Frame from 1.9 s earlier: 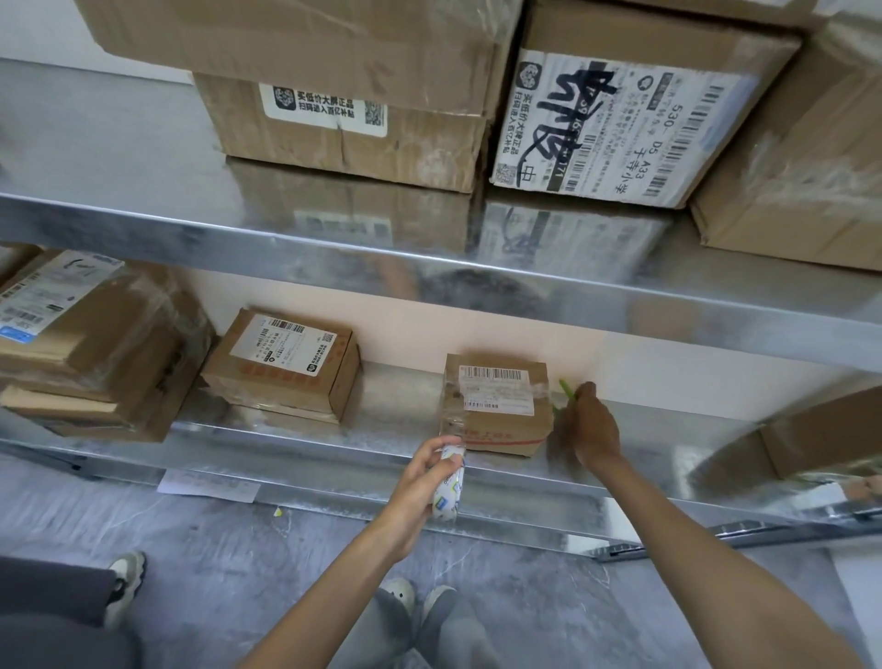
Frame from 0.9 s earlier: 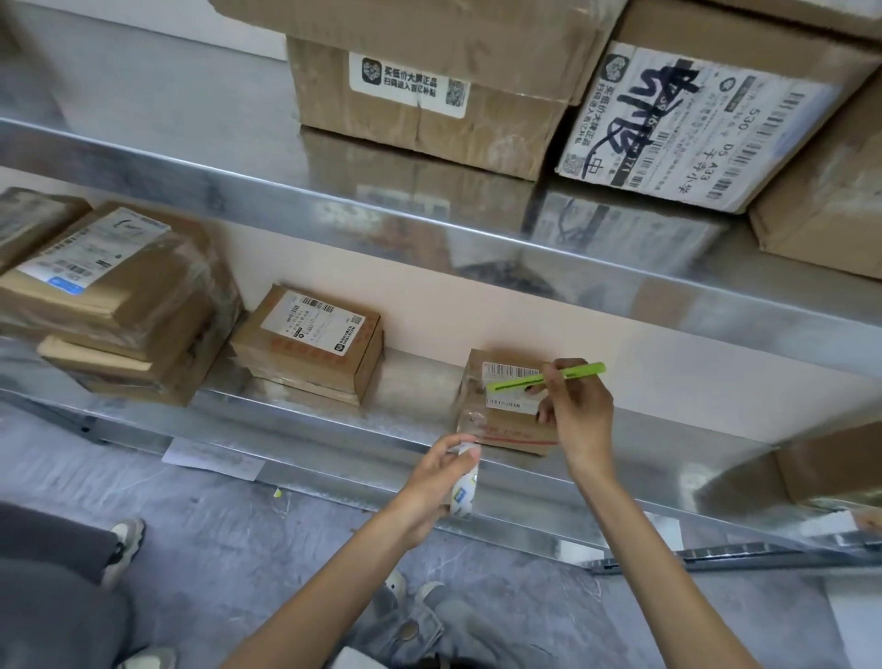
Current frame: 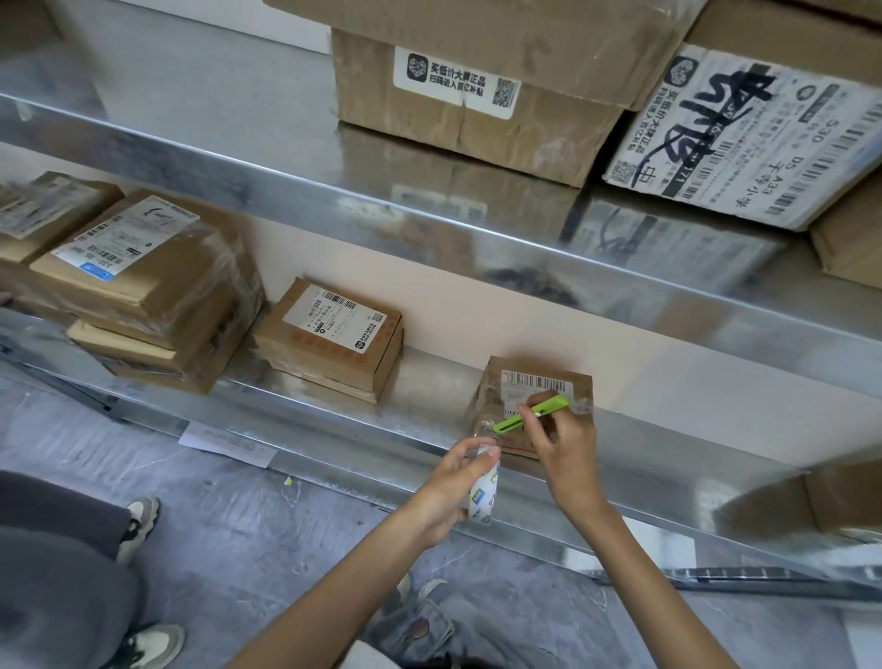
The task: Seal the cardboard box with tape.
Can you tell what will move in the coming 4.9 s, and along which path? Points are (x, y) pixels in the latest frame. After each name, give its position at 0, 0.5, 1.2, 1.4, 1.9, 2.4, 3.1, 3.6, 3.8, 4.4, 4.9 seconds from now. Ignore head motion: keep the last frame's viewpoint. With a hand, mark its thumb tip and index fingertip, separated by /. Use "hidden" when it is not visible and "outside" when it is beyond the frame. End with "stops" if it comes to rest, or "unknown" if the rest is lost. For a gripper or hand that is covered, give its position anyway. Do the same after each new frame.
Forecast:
roll of clear tape: (484, 483) (483, 483) (477, 484) (474, 481) (468, 505) (505, 504) (525, 502) (527, 471) (516, 457) (509, 423) (507, 425)
green utility knife: (531, 414) (517, 420) (530, 418) (531, 418) (530, 416) (598, 389) (611, 428) (655, 454) stops
left hand: (500, 447)/(503, 446) (500, 446)/(500, 446) (497, 446)/(495, 446) (491, 446)/(493, 443) (488, 473)/(489, 465) (528, 478)/(529, 470) (549, 481)/(548, 466) (543, 464)/(546, 437) (535, 450)/(534, 418) (538, 439)/(531, 393) (535, 449)/(523, 375)
right hand: (521, 408)/(526, 414) (499, 411)/(513, 419) (483, 437)/(493, 397) (482, 435)/(493, 398) (482, 440)/(493, 394) (596, 394)/(585, 384) (635, 424)/(626, 413) (546, 417)/(554, 416) (535, 413)/(539, 405) (539, 414)/(530, 387) (533, 409)/(544, 397)

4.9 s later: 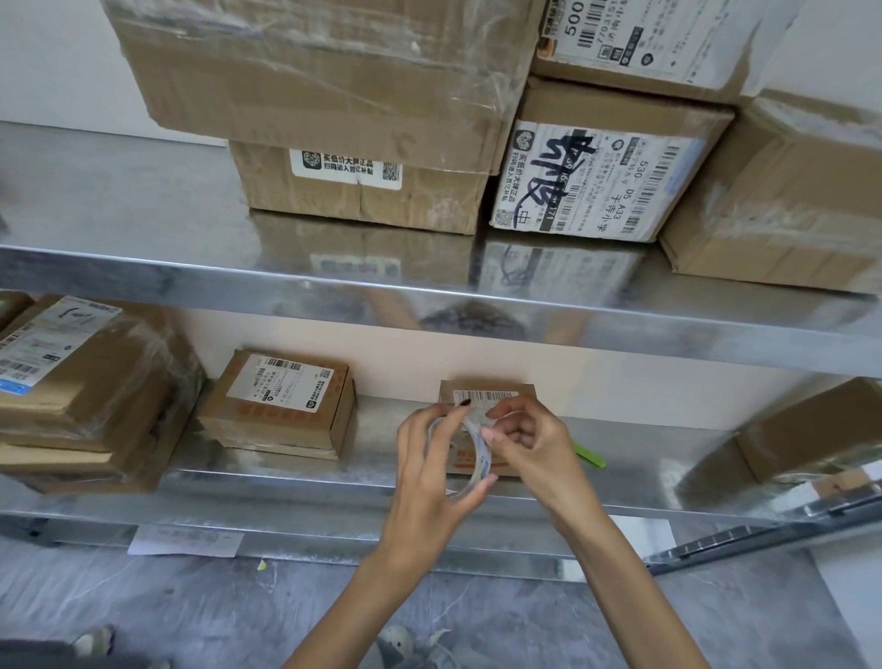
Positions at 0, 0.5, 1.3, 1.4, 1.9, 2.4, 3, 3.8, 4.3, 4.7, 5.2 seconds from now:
small cardboard box with red stripe: (487, 418) (487, 418) (487, 418) (487, 418) (487, 418) (487, 418) (489, 422) (493, 423) (491, 427) (490, 430) (492, 449)
roll of clear tape: (460, 452) (463, 463) (488, 467) (503, 457) (588, 412) (582, 438) stops
left hand: (491, 469)/(466, 402) (491, 478)/(462, 414) (528, 497)/(488, 410) (525, 484)/(488, 408) (494, 450)/(476, 399) (456, 456)/(421, 397) (478, 488)/(439, 403) (467, 438)/(440, 375) (474, 459)/(443, 375) (469, 464)/(409, 374) (478, 489)/(453, 421)
right hand: (482, 432)/(490, 418) (482, 438)/(492, 412) (500, 430)/(496, 420) (520, 419)/(514, 411) (590, 384)/(591, 379) (570, 462)/(572, 437) (488, 514)/(452, 440) (456, 434)/(454, 384) (445, 457)/(453, 379) (462, 509)/(457, 409) (484, 542)/(468, 463)

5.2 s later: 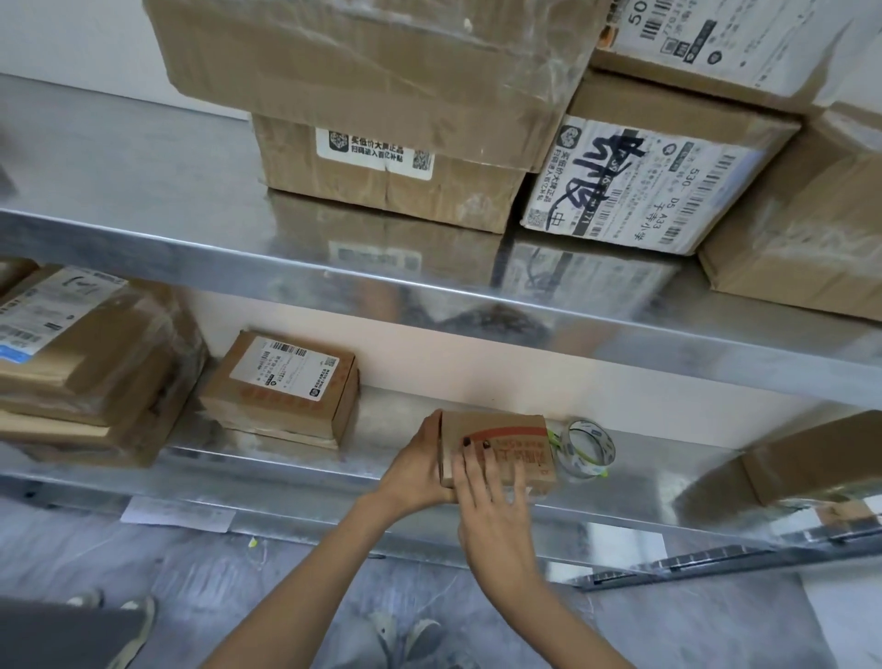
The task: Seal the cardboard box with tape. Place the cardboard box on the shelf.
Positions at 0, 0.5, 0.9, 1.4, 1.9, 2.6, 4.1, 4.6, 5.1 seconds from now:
small cardboard box with red stripe: (496, 452) (502, 454) (492, 430) (487, 451) (487, 449) (488, 453) (851, 605) outside outside
left hand: (479, 492)/(457, 420) (479, 493)/(451, 412) (467, 480)/(434, 393) (453, 506)/(441, 428) (459, 509)/(443, 428) (467, 504)/(451, 425) outside outside outside
right hand: (481, 544)/(470, 464) (451, 475)/(453, 400) (469, 445)/(474, 402) (465, 570)/(460, 477) (437, 489)/(442, 407) (438, 495)/(440, 414) outside outside outside

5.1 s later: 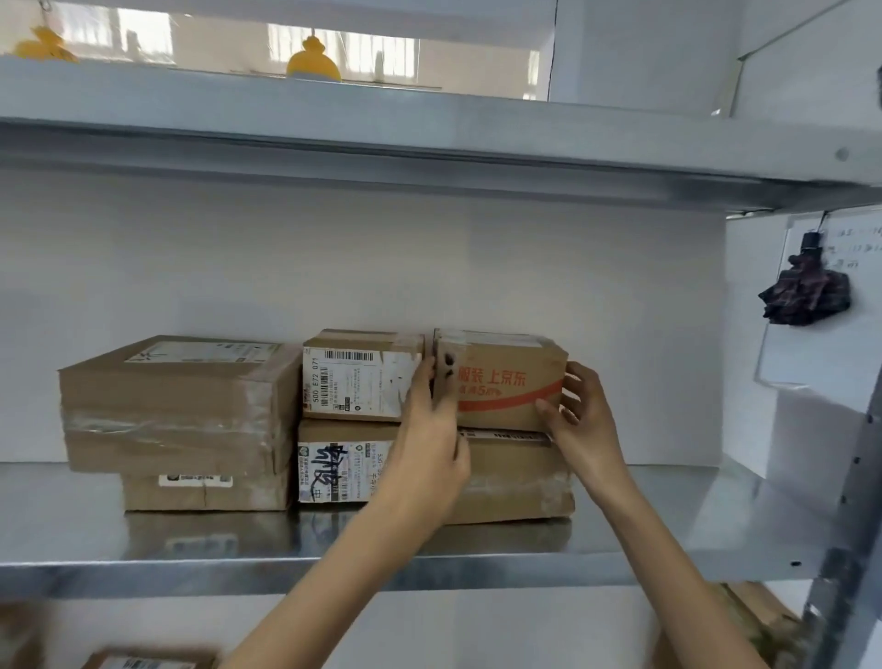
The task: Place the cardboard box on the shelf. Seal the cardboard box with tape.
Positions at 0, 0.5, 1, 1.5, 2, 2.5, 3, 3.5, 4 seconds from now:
cardboard box with white label and airplane print: (149, 661) (149, 661) (149, 661) (149, 661) (149, 661) outside outside outside outside
left hand: (456, 424)/(456, 353) (465, 494)/(484, 417) outside/(460, 595) outside outside outside outside outside outside
right hand: (535, 400)/(557, 361) (561, 421)/(587, 379) (535, 623)/(530, 565) outside outside outside outside outside outside

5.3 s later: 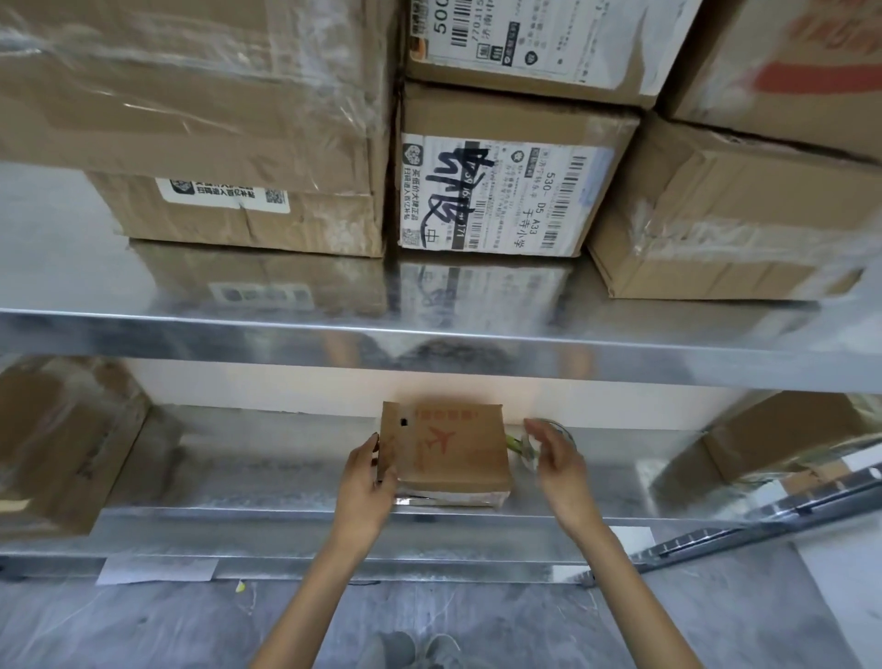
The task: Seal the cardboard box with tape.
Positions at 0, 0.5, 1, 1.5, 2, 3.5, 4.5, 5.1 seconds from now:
cardboard box with white label and airplane print: (444, 451) (456, 455) (451, 468) (451, 468) (451, 468) (456, 451) stops
roll of clear tape: (547, 441) (546, 448) (495, 418) (442, 420) (424, 458) (427, 548) stops
left hand: (392, 463)/(393, 432) (408, 469)/(412, 436) (488, 413)/(489, 398) (434, 389)/(446, 393) (420, 363)/(421, 356) (418, 412)/(413, 404) (439, 498)/(421, 425) (405, 417)/(419, 430)
right hand: (541, 455)/(526, 428) (552, 473)/(546, 466) (483, 426)/(485, 426) (429, 432)/(424, 415) (417, 450)/(399, 486) (421, 499)/(405, 555) (428, 499)/(418, 551) (424, 500)/(415, 553)

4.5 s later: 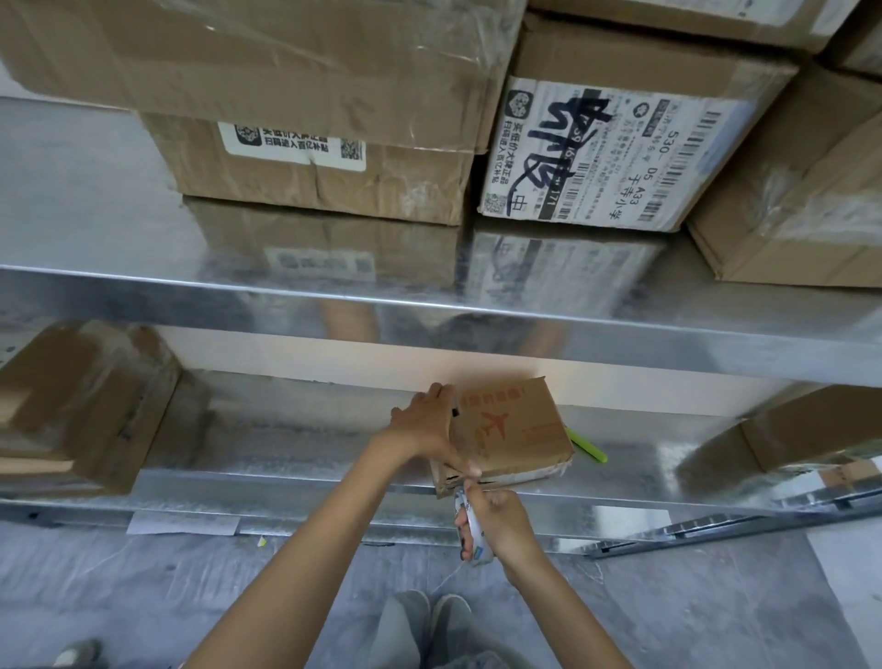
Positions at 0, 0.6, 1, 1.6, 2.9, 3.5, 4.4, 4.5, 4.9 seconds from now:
cardboard box with white label and airplane print: (503, 433) (500, 434) (502, 435) (508, 450) (490, 451) stops
roll of clear tape: (473, 527) (471, 524) (478, 531) (482, 508) (458, 528) (460, 531) (467, 552) stops
left hand: (478, 476)/(456, 401) (441, 393)/(455, 406) (499, 476)/(480, 407) (479, 446)/(478, 409) (459, 403)/(454, 416) (473, 487)/(446, 383) (446, 406)/(439, 430) (445, 401)/(437, 429) (445, 394)/(440, 423)
right hand: (467, 476)/(459, 528) (463, 477)/(455, 529) (474, 484)/(456, 528) (481, 510)/(461, 540) (453, 482)/(441, 549) (454, 482)/(442, 532) (467, 504)/(450, 570) (465, 495)/(447, 556) (467, 490)/(455, 555)

